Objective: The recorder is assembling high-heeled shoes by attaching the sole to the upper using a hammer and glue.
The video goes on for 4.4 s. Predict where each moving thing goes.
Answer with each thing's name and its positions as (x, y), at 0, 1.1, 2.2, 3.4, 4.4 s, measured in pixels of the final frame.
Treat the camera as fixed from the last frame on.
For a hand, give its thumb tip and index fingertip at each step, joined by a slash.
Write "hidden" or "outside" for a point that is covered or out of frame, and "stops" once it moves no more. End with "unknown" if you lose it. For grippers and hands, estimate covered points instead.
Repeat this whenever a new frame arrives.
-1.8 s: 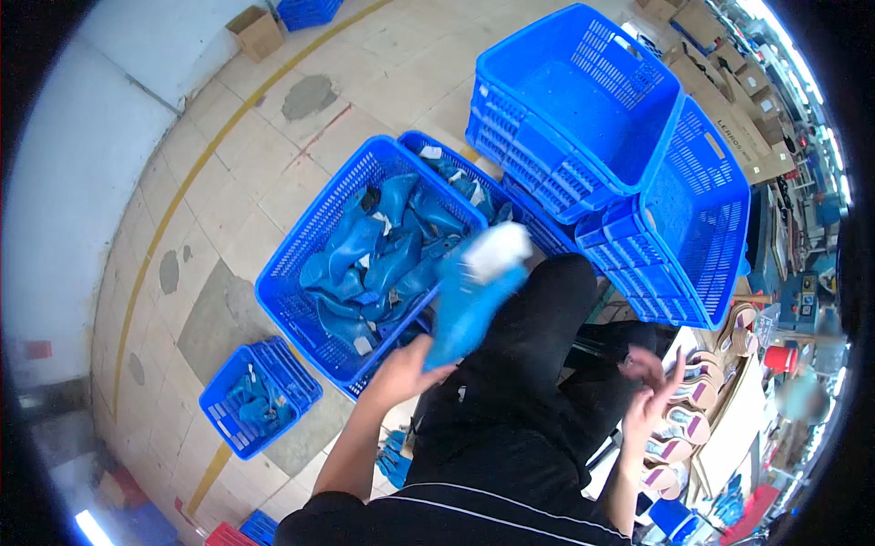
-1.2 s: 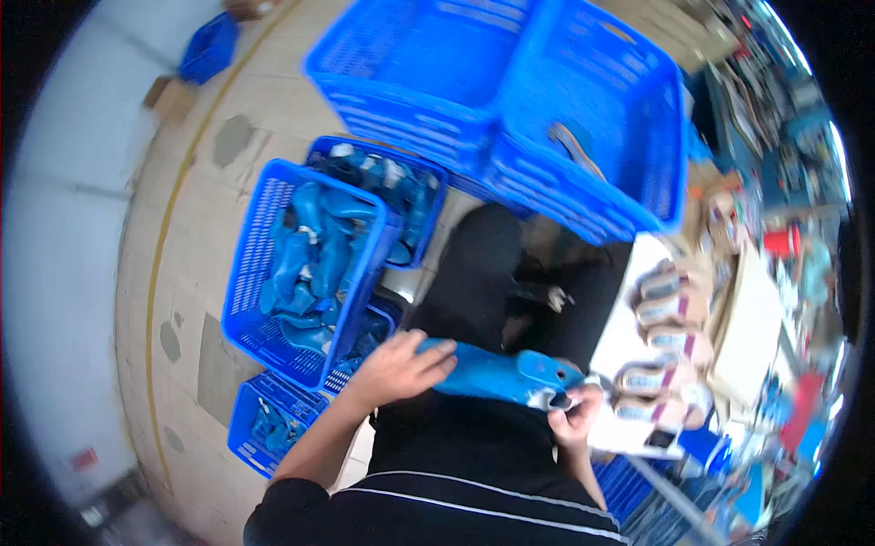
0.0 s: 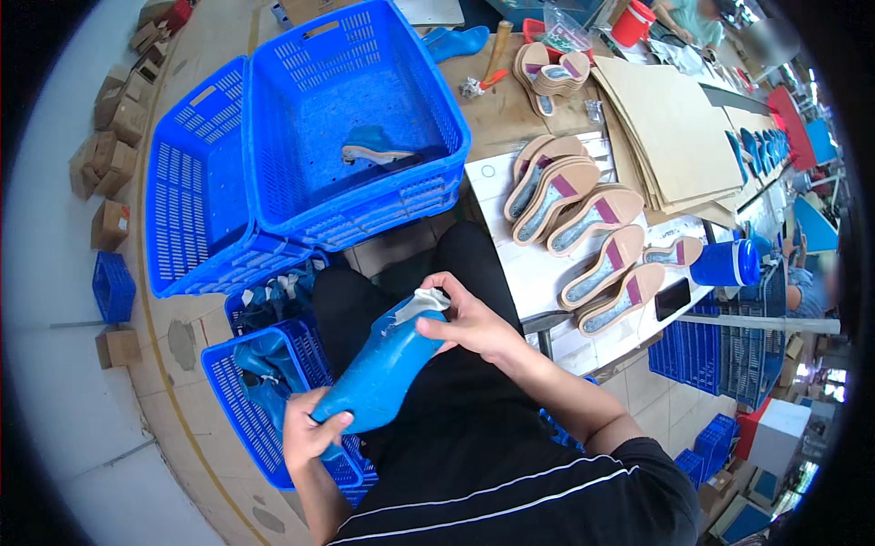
blue plastic shoe last: (383, 369) (354, 334) (357, 331) (346, 321) (347, 324)
tan and grey shoe sole: (603, 268) (604, 265) (607, 263) (341, 350) (353, 349)
left hand: (349, 414)/(345, 403) (277, 348)/(298, 331) (280, 347)/(299, 331) (294, 349)/(279, 324) (333, 391)/(329, 357)
right hand: (419, 325)/(421, 289) (574, 301)/(586, 271) (574, 308)/(579, 290) (423, 337)/(407, 291) (424, 343)/(405, 297)

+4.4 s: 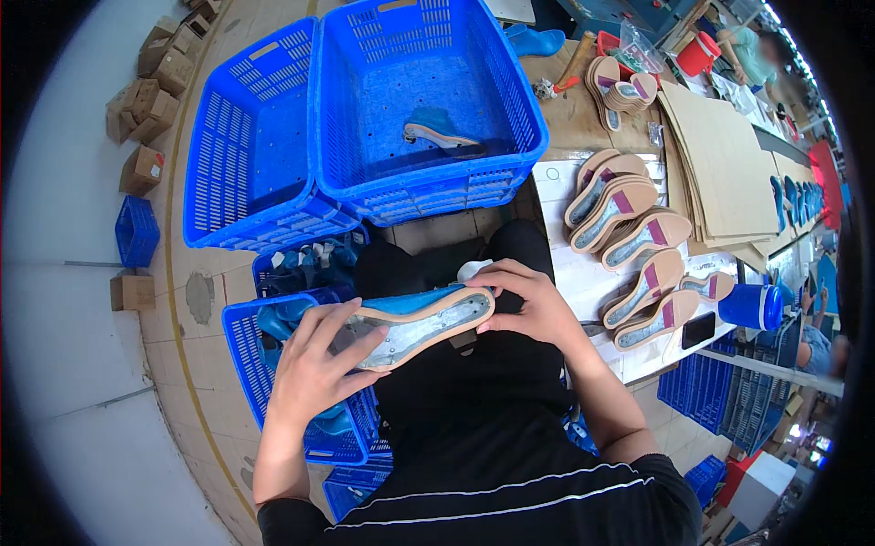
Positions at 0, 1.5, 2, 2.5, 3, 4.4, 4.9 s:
metal hammer: (591, 330) (591, 330) (591, 330) (591, 330) (581, 346) (506, 286) (511, 335)
right hand: (480, 332)/(470, 284) (487, 329)/(470, 283) (489, 322)/(472, 280) (527, 288)/(515, 281) (573, 354)/(591, 344) (501, 278)/(500, 281) (524, 338)/(530, 324)

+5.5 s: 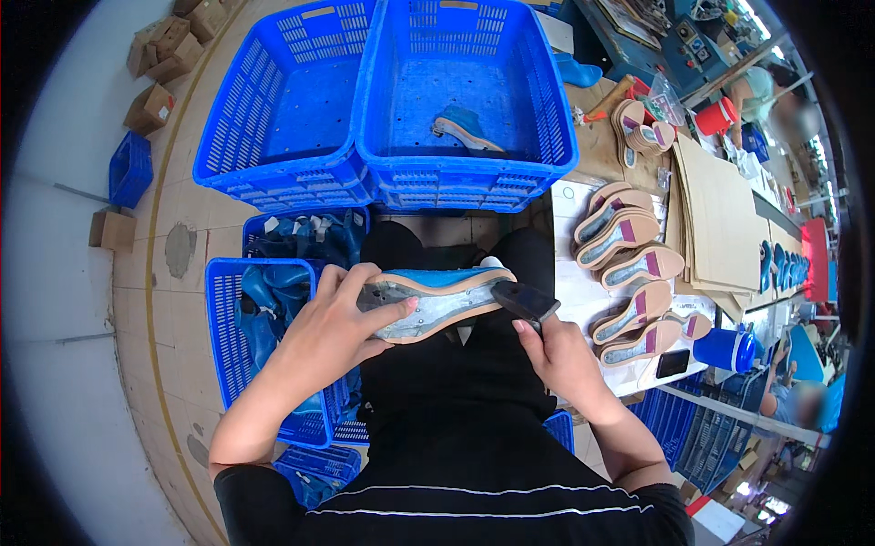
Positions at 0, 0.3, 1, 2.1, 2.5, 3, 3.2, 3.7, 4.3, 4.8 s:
blue plastic shoe last: (432, 277) (433, 279) (435, 277) (434, 115) (442, 144) stops
tan and grey shoe sole: (435, 306) (436, 308) (436, 304) (426, 174) (423, 139) stops
metal hammer: (529, 307) (729, 393) (534, 281) (588, 354) (575, 353) (578, 340) (572, 335) (576, 350) (569, 352) (564, 343)
blue plastic shoe last: hidden hidden hidden hidden hidden hidden hidden hidden (285, 369) (364, 290)
left hand: (381, 344)/(409, 312) (378, 346)/(407, 313) (378, 333)/(405, 296) (413, 95)/(395, 105) (361, 214)/(357, 203) (316, 385)/(302, 393) (323, 380)/(309, 382) (315, 316)/(293, 308) (263, 360)/(256, 357) (267, 265)/(292, 250)
right hand: (519, 324)/(532, 317) (686, 396)/(662, 389) (497, 310)/(519, 285) (575, 362)/(582, 362) (567, 356)/(572, 360) (574, 337)/(587, 346) (574, 337)/(586, 342) (583, 363)/(593, 346) (564, 363)/(580, 356) (565, 358)/(577, 351)

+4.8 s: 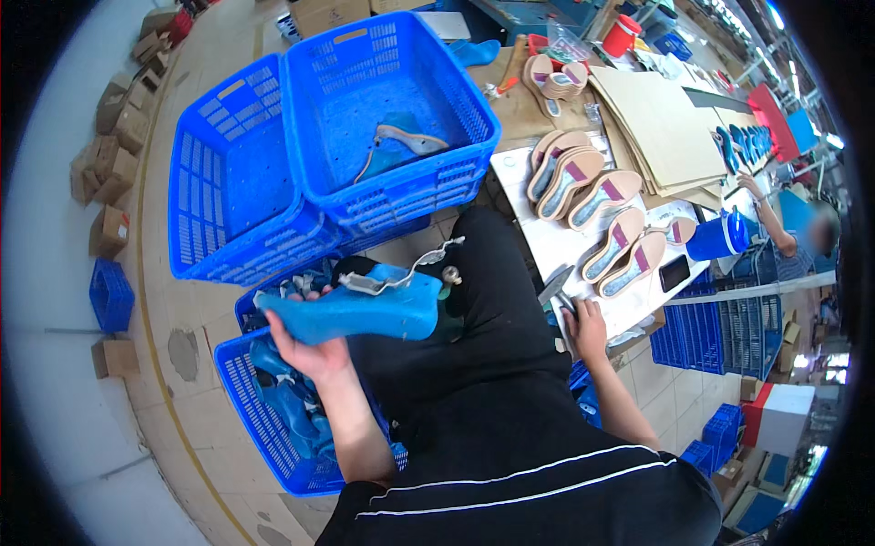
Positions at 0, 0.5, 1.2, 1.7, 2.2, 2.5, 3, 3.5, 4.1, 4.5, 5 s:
metal hammer: (561, 296) (579, 279) (571, 270) stops
blue plastic shoe last: (358, 313) (392, 303) (395, 285) (407, 292) (380, 302) (423, 278) (426, 293) (426, 299) stops
tan and grey shoe sole: (604, 198) (604, 198) (604, 198) (605, 199) (456, 249) (412, 283) (415, 280) (423, 277) stops
left hand: (266, 319)/(283, 298) (322, 304)/(333, 289) (326, 286)/(332, 275) (344, 312)/(345, 298) (310, 310)/(341, 286) (340, 311)/(347, 292) (375, 332)/(371, 269) (404, 345)/(409, 290) (401, 345)/(403, 295) (403, 342)/(403, 285) (402, 345)/(405, 288)
right hand: (570, 311)/(578, 301) (577, 298)/(580, 297) (565, 259)/(570, 246) (586, 238)/(574, 210) (541, 256)/(523, 211) (481, 292)/(475, 246) (479, 283)/(465, 241) (479, 283)/(459, 242) (478, 285)/(459, 245) (481, 255)/(456, 252) (483, 255)/(458, 255)

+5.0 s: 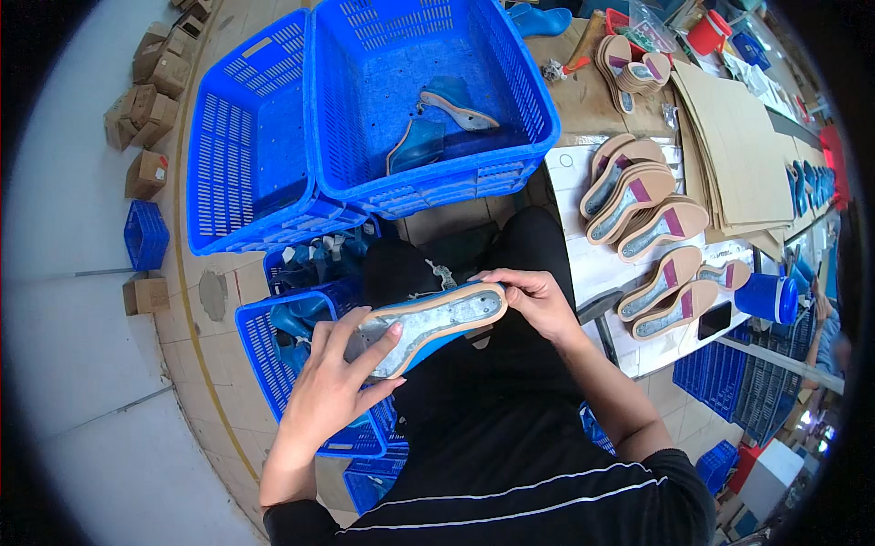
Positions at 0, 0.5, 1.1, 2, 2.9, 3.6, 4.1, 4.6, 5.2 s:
metal hammer: (600, 318) (600, 318) (600, 318) (600, 318) (587, 309) (626, 309) (587, 316) (557, 322) (539, 252)
left hand: (398, 381)/(405, 331) (396, 379)/(403, 330) (388, 380)/(401, 332) (388, 385)/(399, 330) (390, 379)/(401, 329) (389, 379)/(401, 328) (390, 377)/(403, 330) (395, 380)/(405, 331) (392, 378)/(347, 340)
right hand: (505, 293)/(480, 281) (505, 294)/(476, 276) (521, 305)/(497, 271) (549, 290)/(545, 270) (569, 343)/(578, 331) (605, 371)/(607, 344) (580, 356)/(586, 352) (551, 356)/(557, 341) (507, 301)/(530, 282)

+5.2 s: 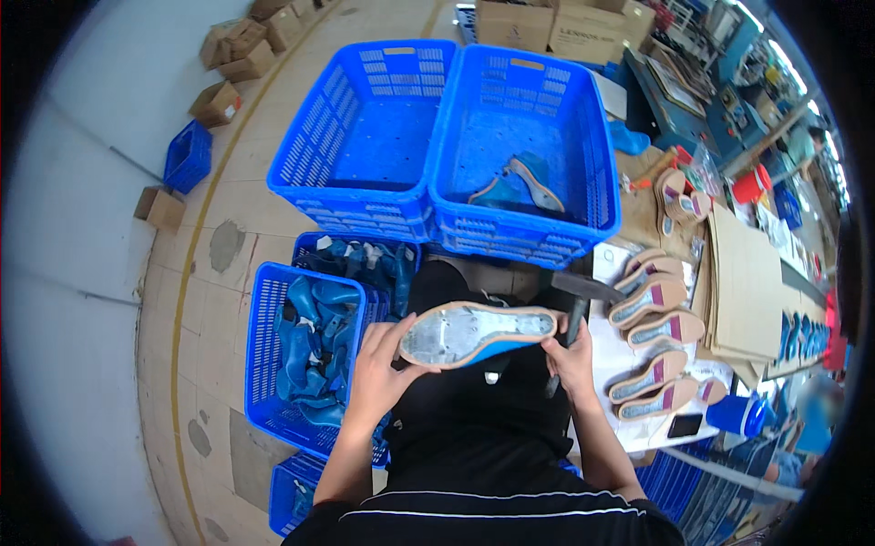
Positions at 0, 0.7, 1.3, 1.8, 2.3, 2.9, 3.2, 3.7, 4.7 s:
metal hammer: (578, 308) (588, 349) (596, 393) (601, 389) (612, 371) (612, 379) (611, 378) (601, 372) (592, 374)
blue plastic shoe last: (489, 348) (495, 288) (368, 165) (373, 171) stops
tan and grey shoe sole: (476, 330) (459, 202) (362, 166) (366, 163) stops
blue plastic shoe last: (297, 355) (297, 355) (297, 355) (297, 355) (297, 355) (309, 348) (316, 346) (264, 375) (490, 328)
left hand: (431, 368)/(413, 318) (482, 223)/(473, 196) (348, 139)/(346, 122) (338, 221)/(334, 215) (336, 372)/(315, 380) (331, 369)/(308, 369) (334, 370)/(321, 364) (288, 401)/(289, 372) (422, 365)/(435, 330)
right hand: (543, 338)/(563, 330) (571, 366)/(571, 372) (585, 404)/(588, 416) (589, 396)/(590, 399) (607, 382)/(616, 377) (596, 418)/(613, 402) (595, 413)/(614, 400) (590, 395)/(608, 383) (587, 401)/(602, 391)

